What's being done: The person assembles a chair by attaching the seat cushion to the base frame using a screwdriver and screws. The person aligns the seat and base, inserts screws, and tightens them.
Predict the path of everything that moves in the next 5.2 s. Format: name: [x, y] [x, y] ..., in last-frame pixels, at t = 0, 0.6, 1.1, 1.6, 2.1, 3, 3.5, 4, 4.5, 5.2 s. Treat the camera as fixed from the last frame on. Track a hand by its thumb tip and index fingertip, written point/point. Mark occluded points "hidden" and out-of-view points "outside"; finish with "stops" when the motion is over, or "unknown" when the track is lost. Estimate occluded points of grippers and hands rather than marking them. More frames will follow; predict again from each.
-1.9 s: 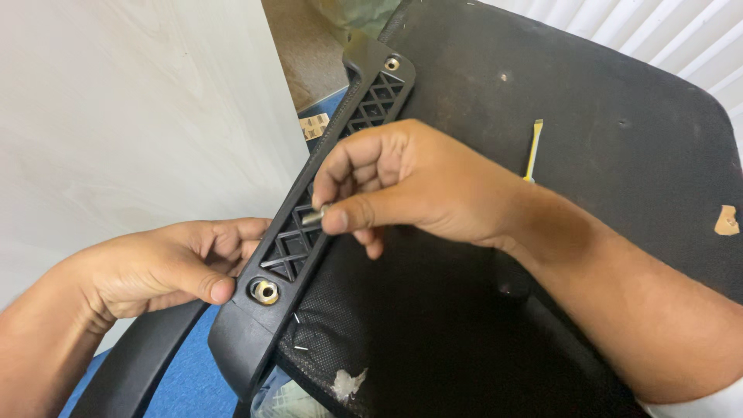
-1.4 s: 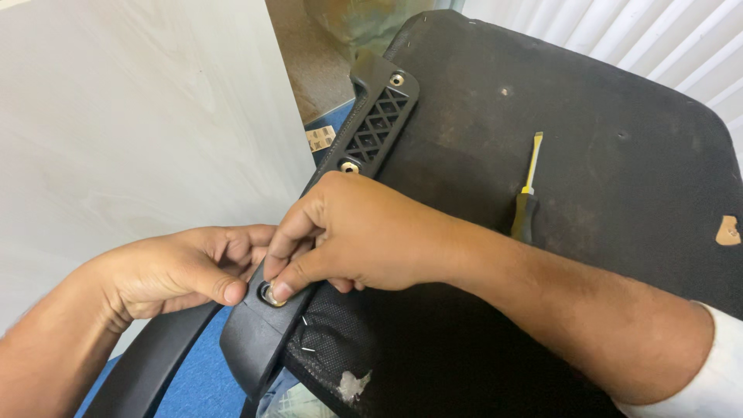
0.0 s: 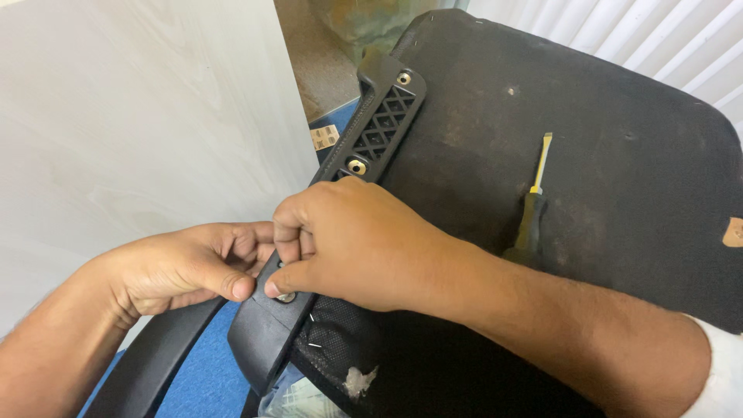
silver screw: [284, 295] [276, 292] [272, 295] [287, 265] [287, 283] [278, 296] stops
black-handled screwdriver: [534, 199] [534, 199] [534, 199] [534, 199] [534, 199] [534, 199] [534, 199] [534, 199] [529, 216] [525, 101]
black plastic chair armrest: [304, 252] [301, 242] [303, 243] [304, 249] [307, 248] [309, 241] [308, 229] [309, 230] [313, 219] [311, 218]
left hand: [251, 293]/[310, 260] [246, 274]/[306, 251] [252, 279]/[304, 257] [251, 283]/[310, 249] [250, 285]/[311, 253] [265, 277]/[313, 246] [276, 245]/[304, 236] [275, 249]/[317, 246] [277, 226]/[278, 219] [326, 198]/[342, 198]
right hand: [272, 296]/[301, 267] [281, 288]/[297, 279] [275, 299]/[277, 280] [295, 251]/[292, 255] [284, 270]/[293, 279] [281, 288]/[302, 264] [276, 288]/[304, 264] [537, 215]/[468, 200] [538, 272]/[475, 236] [496, 121]/[536, 2]

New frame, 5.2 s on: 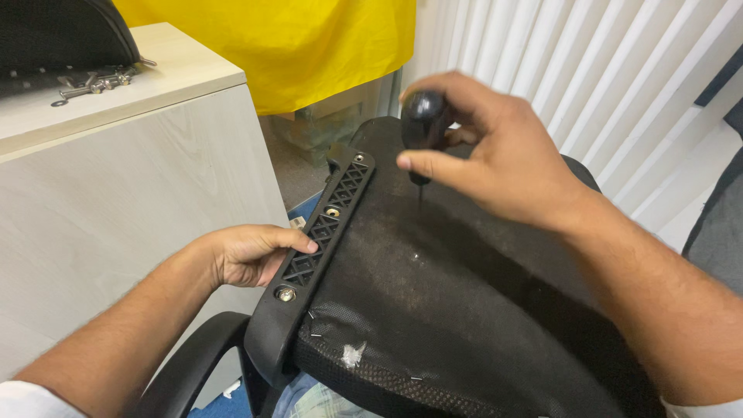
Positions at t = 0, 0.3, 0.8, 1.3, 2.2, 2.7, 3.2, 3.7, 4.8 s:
silver screw: [286, 295] [286, 295] [286, 295] [286, 290] [295, 280] stops
black-handled screwdriver: [421, 157] [356, 152] [304, 175] [294, 175] [278, 184] [284, 162] [284, 175] [275, 178] [270, 183]
black plastic chair armrest: [300, 267] [301, 263] [308, 256] stops
right hand: [404, 166]/[408, 111] [350, 85]/[376, 41] [265, 112]/[303, 63] [251, 110]/[290, 58] [228, 107]/[262, 85] [272, 88]/[260, 30] [264, 97]/[244, 42] [250, 107]/[223, 29] [232, 102]/[259, 83]

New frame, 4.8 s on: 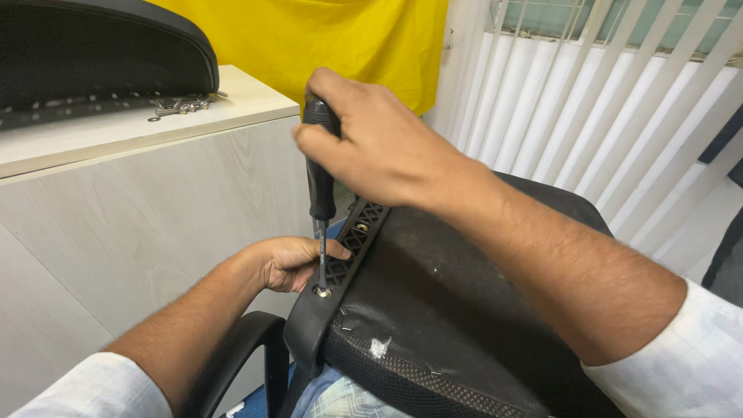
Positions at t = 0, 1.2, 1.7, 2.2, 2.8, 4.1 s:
right hand: [303, 130]/[321, 117] [294, 102]/[281, 82] [316, 123]/[319, 102] [312, 128]/[333, 117] [307, 124]/[336, 117] [305, 156]/[298, 88]

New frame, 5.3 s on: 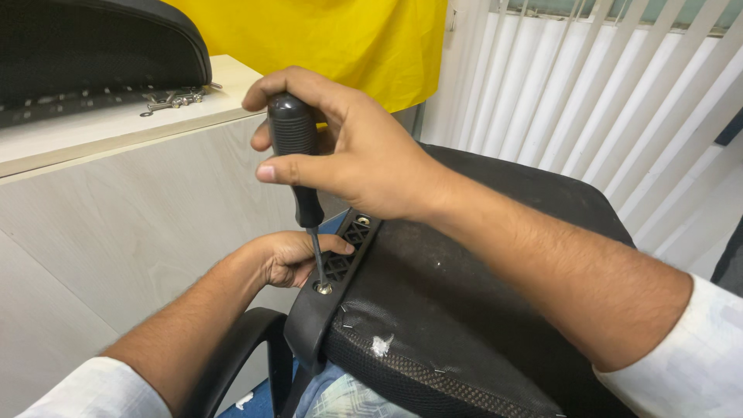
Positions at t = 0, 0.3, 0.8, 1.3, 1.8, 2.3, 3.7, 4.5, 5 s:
black-handled screwdriver: [305, 201] [319, 193] [314, 193] [310, 189] [324, 191] [326, 203] [333, 201] [333, 210] [325, 197]
left hand: [356, 248]/[359, 260] [356, 249]/[358, 262] [349, 250]/[353, 260] [351, 248]/[352, 260] [351, 251]/[354, 262] [352, 252]/[355, 262] [353, 251]/[354, 264] [359, 249]/[358, 266] [340, 229]/[346, 233]
right hand: [270, 178]/[260, 106] [278, 134]/[276, 103] [272, 145]/[274, 98] [285, 139]/[258, 82] [288, 131]/[303, 104] [267, 107]/[294, 121] [326, 83]/[324, 126] [317, 92]/[319, 137] [328, 78]/[299, 127]

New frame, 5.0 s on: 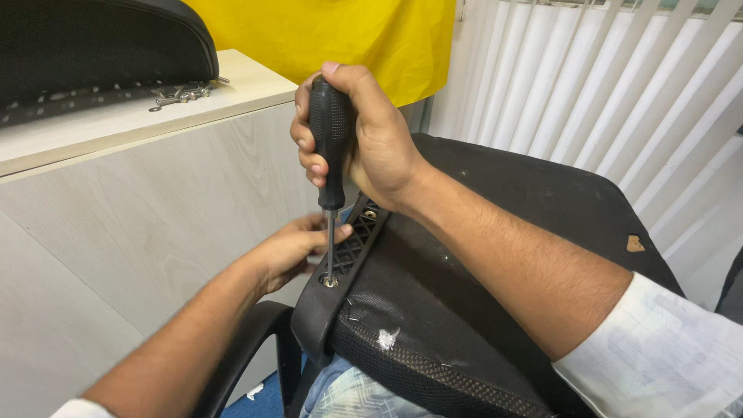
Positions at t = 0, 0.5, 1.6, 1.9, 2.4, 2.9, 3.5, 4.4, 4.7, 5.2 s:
black-handled screwdriver: [331, 186] [325, 191] [335, 194] [338, 194] [332, 196] [328, 196] [315, 193] [346, 183] stops
left hand: [346, 220]/[351, 223] [286, 162]/[340, 212] [340, 200]/[360, 218] [311, 172]/[340, 203] [308, 180]/[334, 226] [314, 175]/[324, 227] [347, 223]/[368, 249] [347, 225]/[376, 253] [354, 221]/[376, 254] [354, 220]/[377, 252]
right hand: [334, 64]/[305, 115] [314, 73]/[288, 125] [336, 54]/[326, 118] [338, 57]/[328, 117] [305, 77]/[309, 119] [294, 57]/[299, 125] [283, 54]/[287, 125] [317, 64]/[340, 90] [321, 68]/[343, 95] [321, 68]/[342, 96]

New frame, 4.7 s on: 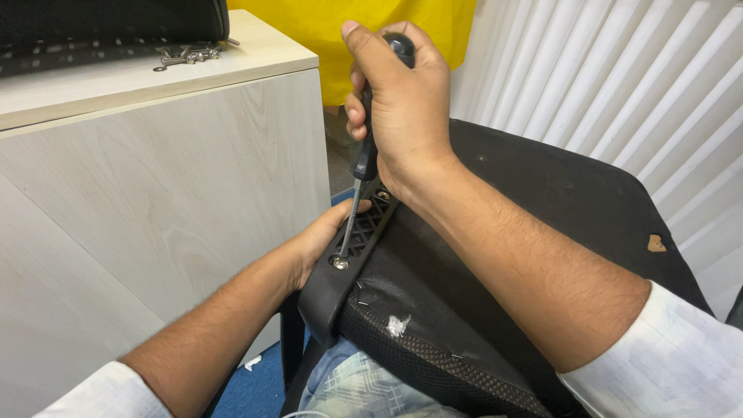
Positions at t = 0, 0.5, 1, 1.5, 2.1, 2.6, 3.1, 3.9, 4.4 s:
black-handled screwdriver: [367, 159] [366, 161] [362, 165] [338, 170] [358, 163] [340, 173] [403, 158] [501, 251] [472, 281]
black plastic chair armrest: [354, 240] [354, 241] [357, 239] [357, 240] [360, 236] [358, 239] [355, 234] [349, 253] [343, 264]
left hand: [367, 201]/[387, 236] [367, 199]/[388, 234] [369, 197]/[389, 232] [372, 202]/[388, 229] [370, 199]/[390, 226] [369, 197]/[391, 224] [371, 198]/[387, 226] [407, 230]/[376, 206] [391, 191]/[393, 218]
right hand: [350, 29]/[371, 61] [351, 28]/[371, 61] [341, 28]/[360, 61] [299, 36]/[306, 92] [362, 24]/[339, 82] [326, 34]/[320, 94] [437, 6]/[403, 59] [445, 231]/[463, 192] [433, 244]/[443, 207]

